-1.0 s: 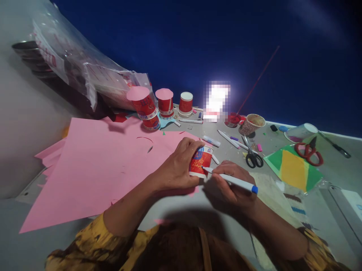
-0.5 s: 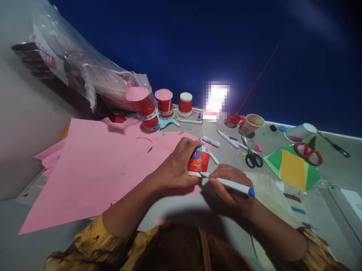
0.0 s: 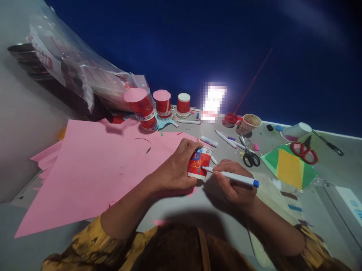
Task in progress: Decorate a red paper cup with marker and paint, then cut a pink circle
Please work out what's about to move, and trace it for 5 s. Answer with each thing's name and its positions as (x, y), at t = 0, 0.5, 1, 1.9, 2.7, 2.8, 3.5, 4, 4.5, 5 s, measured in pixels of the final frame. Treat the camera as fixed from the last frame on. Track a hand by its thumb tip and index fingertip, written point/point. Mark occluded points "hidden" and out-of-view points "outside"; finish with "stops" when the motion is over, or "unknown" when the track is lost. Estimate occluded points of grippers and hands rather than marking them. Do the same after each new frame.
white marker with blue end: (232, 176) (235, 177) (238, 176) (236, 183) (229, 186) (231, 187) (235, 182) (236, 182) (236, 179) (232, 180)
right hand: (215, 171)/(213, 175) (218, 171)/(215, 176) (221, 172)/(218, 176) (219, 176)/(216, 184) (212, 179)/(210, 186) (214, 179)/(213, 186) (217, 176)/(215, 183) (219, 174)/(218, 182) (217, 173)/(216, 179) (215, 175)/(215, 182)

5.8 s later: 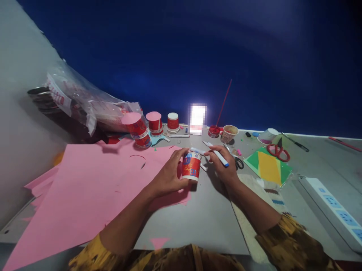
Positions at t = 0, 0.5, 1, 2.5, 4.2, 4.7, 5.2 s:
red paper cup: (191, 166) (195, 178) (198, 151) (183, 150) (194, 160) stops
white marker with blue end: (218, 155) (211, 158) (221, 150) (204, 161) stops
left hand: (192, 180)/(191, 150) (193, 192)/(197, 158) (185, 161)/(179, 146) (180, 159)/(180, 138) unknown
right hand: (210, 153)/(209, 149) (202, 163)/(203, 159) (209, 153)/(215, 150) (203, 164)/(197, 160) (211, 163)/(202, 158) (214, 162)/(208, 152) (207, 159)/(205, 150)

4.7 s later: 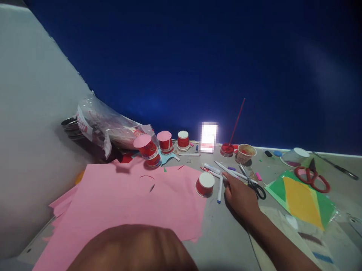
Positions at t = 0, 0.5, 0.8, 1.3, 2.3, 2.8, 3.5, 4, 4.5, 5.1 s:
red paper cup: (205, 184) (205, 184) (206, 183) (198, 158) (198, 164) stops
white marker with blue end: (220, 188) (220, 188) (220, 188) (220, 188) (220, 188) (220, 188) (220, 188) (222, 191) (233, 191) (244, 192)
metal bangle ring: (146, 184) (146, 184) (146, 184) (146, 184) (161, 195) (162, 191) (172, 219) (186, 240) (194, 262) (219, 256)
pink sheet with scalloped edge: (174, 204) (174, 204) (171, 208) (176, 216) (195, 233) (196, 239) (197, 225) (197, 221) (200, 228) (228, 262)
small rectangular pink sheet: hidden hidden hidden hidden hidden hidden (174, 189) (174, 189) (174, 189) (186, 199)
right hand: (229, 187)/(222, 174) (222, 184)/(219, 174) (207, 188)/(208, 170) (196, 157)/(200, 147) (209, 203)/(212, 203) (223, 214)/(221, 211) (222, 233)/(225, 237) (228, 198)/(221, 191) (232, 189)/(227, 186) (245, 186)/(240, 181)

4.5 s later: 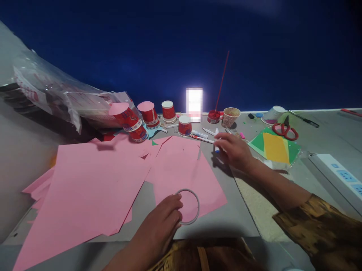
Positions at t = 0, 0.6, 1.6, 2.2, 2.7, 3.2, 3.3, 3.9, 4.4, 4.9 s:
white marker with blue end: (217, 142) (226, 139) (228, 153) (219, 155) (217, 159) (219, 156) (220, 157) (219, 154) (215, 153) (212, 153)
metal bangle ring: (186, 207) (207, 195) hidden (158, 140) (148, 148) (158, 154) (177, 158) (203, 168) (194, 165) (194, 162)
pink sheet with scalloped edge: (191, 184) (215, 202) (232, 204) (221, 199) stops
small rectangular pink sheet: (164, 155) (175, 162) (179, 163) (171, 165) (167, 163) (158, 156) stops
left hand: (178, 220)/(182, 225) (200, 212)/(201, 214) unknown
right hand: (217, 146)/(213, 145) (228, 140)/(224, 138) (225, 164)/(220, 158) (220, 168)/(215, 163) (220, 171)/(214, 165) (220, 169)/(215, 163) stops

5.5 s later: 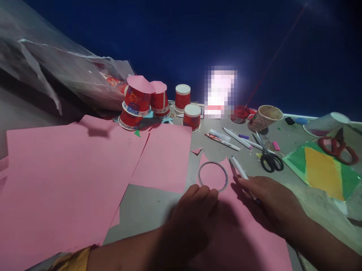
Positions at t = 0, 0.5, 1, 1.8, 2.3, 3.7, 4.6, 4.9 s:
white marker with blue end: (244, 178) (244, 176) (244, 176) (244, 176) (244, 176) (245, 176) (263, 173) (257, 167)
left hand: (211, 201)/(217, 210) (212, 208)/(216, 207) (209, 209)/(215, 210) (209, 208)/(218, 205) (209, 208)/(217, 202) (207, 210)/(214, 210) (208, 211)/(214, 204) (216, 211)/(215, 200)
right hand: (245, 193)/(236, 183) (244, 192)/(236, 181) (245, 192)/(236, 182) (245, 192)/(237, 182) (245, 191)/(237, 182) (244, 191)/(237, 180) (262, 182)/(254, 174) (260, 165)/(254, 164)

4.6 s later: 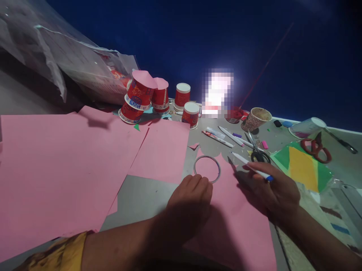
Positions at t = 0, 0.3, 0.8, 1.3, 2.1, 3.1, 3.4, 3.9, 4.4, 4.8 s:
white marker with blue end: (252, 166) (247, 160) (224, 157) (216, 162) (219, 160) (219, 164) (215, 164) (215, 152) (245, 148) (233, 145)
left hand: (202, 201)/(207, 195) (210, 201)/(209, 192) (210, 200)/(208, 189) (209, 198)/(209, 186) (209, 199)/(210, 187) (208, 197)/(206, 193) (206, 194)/(204, 196) (206, 195)/(203, 197) (206, 185)/(208, 157) (198, 174)/(199, 146)
right hand: (251, 174)/(245, 167) (250, 157)/(244, 158) (227, 155)/(222, 156) (217, 161)/(213, 164) (218, 162)/(214, 160) (211, 156)/(219, 166) (207, 152)/(215, 167) (214, 145)/(213, 151) (247, 149)/(239, 146) (237, 154)/(231, 147)

